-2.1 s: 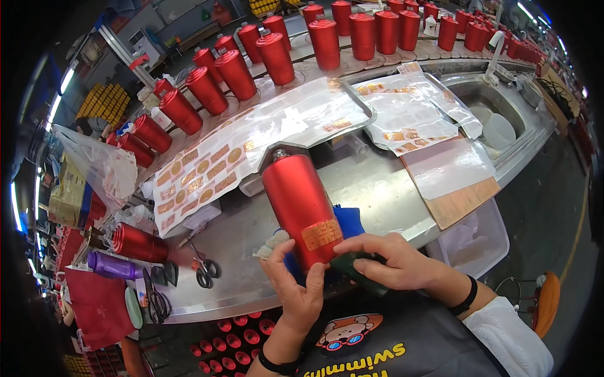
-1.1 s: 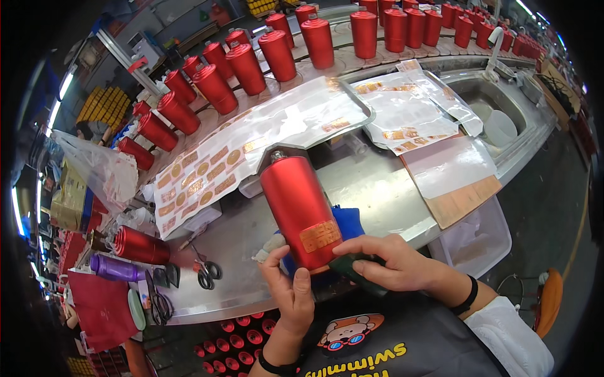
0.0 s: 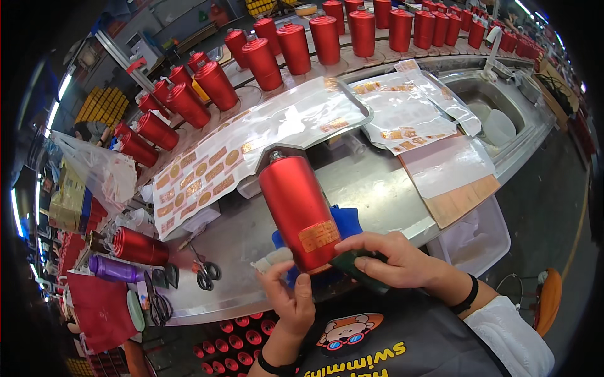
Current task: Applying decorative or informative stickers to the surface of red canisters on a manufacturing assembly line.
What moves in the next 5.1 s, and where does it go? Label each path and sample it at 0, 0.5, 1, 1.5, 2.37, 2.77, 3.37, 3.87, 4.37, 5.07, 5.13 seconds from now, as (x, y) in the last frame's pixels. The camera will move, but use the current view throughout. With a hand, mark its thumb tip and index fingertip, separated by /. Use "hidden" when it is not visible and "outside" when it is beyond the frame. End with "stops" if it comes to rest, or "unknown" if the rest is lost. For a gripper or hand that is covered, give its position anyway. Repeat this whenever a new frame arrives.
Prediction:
left hand: (303, 277)/(285, 259) (322, 286)/(332, 283) (306, 285)/(301, 278) (321, 273)/(303, 256) (316, 272)/(311, 271) (320, 271)/(312, 271) (316, 270)/(312, 269) (311, 272)/(305, 266) (319, 265)/(301, 253) stops
right hand: (359, 264)/(339, 247) (363, 261)/(343, 244) (369, 260)/(360, 239) (361, 268)/(357, 249) (362, 267)/(357, 249) (360, 269)/(355, 248) (362, 268)/(358, 249) stops

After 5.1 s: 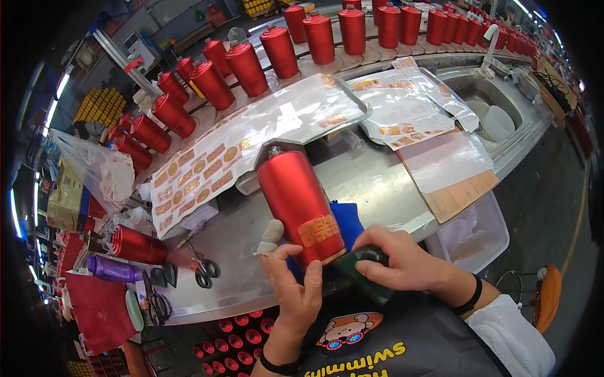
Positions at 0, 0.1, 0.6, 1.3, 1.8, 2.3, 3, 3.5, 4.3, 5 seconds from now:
dark green scraper: (362, 271) (361, 273) (355, 271) (356, 270) (359, 269) (362, 264) (357, 267) (359, 265) (326, 264) (360, 258)
left hand: (316, 262)/(298, 248) (316, 261)/(298, 248) (320, 260)/(297, 246) (322, 258)/(298, 243) (323, 258)/(298, 243) (306, 281)/(301, 279) (319, 261)/(295, 247) (316, 266)/(294, 253) (299, 279)/(297, 275) (311, 273)/(294, 256)
right hand: (361, 266)/(358, 248) (359, 267)/(356, 249) (353, 265)/(351, 247) (353, 264)/(350, 246) (356, 262)/(354, 245) (361, 260)/(358, 243) (354, 264)/(351, 245) (357, 261)/(353, 244) (348, 264)/(340, 263) (364, 268)/(353, 255)

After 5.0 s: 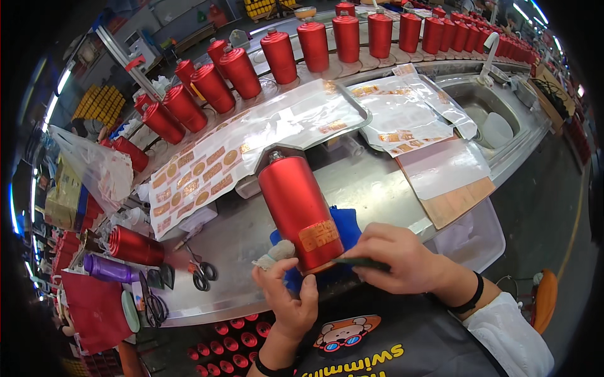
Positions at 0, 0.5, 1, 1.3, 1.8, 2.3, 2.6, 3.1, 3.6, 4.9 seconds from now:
dark green scraper: (360, 263) (363, 265) (360, 269) (360, 268) (359, 269) (356, 273) (354, 275) stops
left hand: (310, 277)/(293, 260) (324, 269)/(312, 271) (322, 271)/(311, 270) (319, 271)/(311, 273) (320, 270)/(312, 271) (314, 270)/(308, 266) (310, 271)/(305, 266) (311, 269)/(305, 263) (316, 264)/(301, 253) (322, 263)/(299, 247)
right hand: (363, 272)/(353, 259) (363, 271)/(358, 254) (361, 274)/(356, 256) (361, 273)/(357, 255) (360, 274)/(356, 256) (358, 276)/(354, 259) (354, 278)/(352, 258) (354, 283)/(354, 264) (353, 279)/(353, 263) (350, 278)/(349, 262)

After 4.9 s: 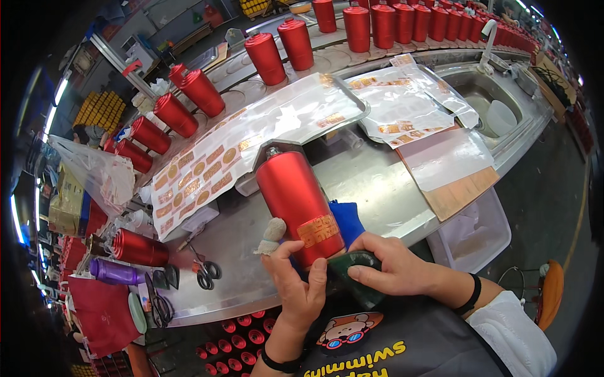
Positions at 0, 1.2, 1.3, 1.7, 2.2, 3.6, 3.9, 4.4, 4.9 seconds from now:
red canister with gold decals: (298, 206) (298, 207) (299, 207) (298, 207) (298, 206) (308, 193) (306, 191) (302, 203) (301, 205)
dark green scraper: (355, 274) (356, 275) (355, 274) (356, 273) (359, 270) (354, 254) (356, 250) (344, 261) (346, 263)
left hand: (323, 259)/(299, 243) (316, 265)/(301, 255) (317, 265)/(301, 254) (322, 261)/(302, 248) (319, 263)/(297, 248) (338, 251)/(309, 222) (333, 244)/(297, 217) (329, 261)/(292, 229) (325, 253)/(290, 222)
right hand: (352, 273)/(351, 257) (355, 276)/(355, 259) (354, 276)/(354, 259) (353, 274)/(351, 257) (357, 270)/(355, 253) (371, 258)/(352, 261) (372, 250)/(351, 253) (370, 265)/(346, 266) (363, 267)/(350, 267)

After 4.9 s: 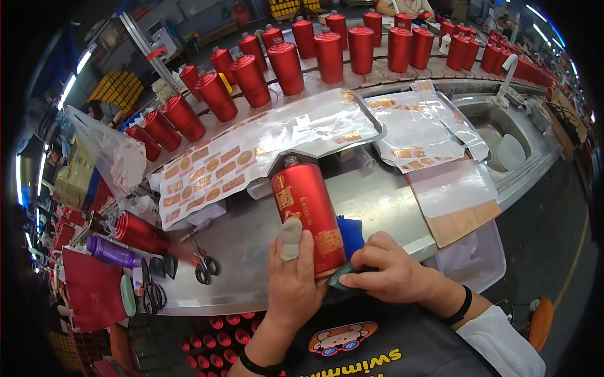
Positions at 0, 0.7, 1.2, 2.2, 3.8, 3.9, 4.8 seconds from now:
red canister with gold decals: (307, 217) (305, 219) (304, 221) (309, 218) (314, 227) stops
left hand: (323, 265)/(295, 232) (321, 273)/(288, 240) (319, 273)/(291, 244) (326, 274)/(279, 238) (329, 278)/(300, 245) (328, 279)/(298, 246) (331, 284)/(290, 247)
right hand: (359, 282)/(347, 281) (362, 280)/(350, 278) (360, 282)/(346, 281) (363, 279)/(357, 273) (462, 113)/(464, 113) (462, 114)/(466, 115) (422, 99)/(424, 99)

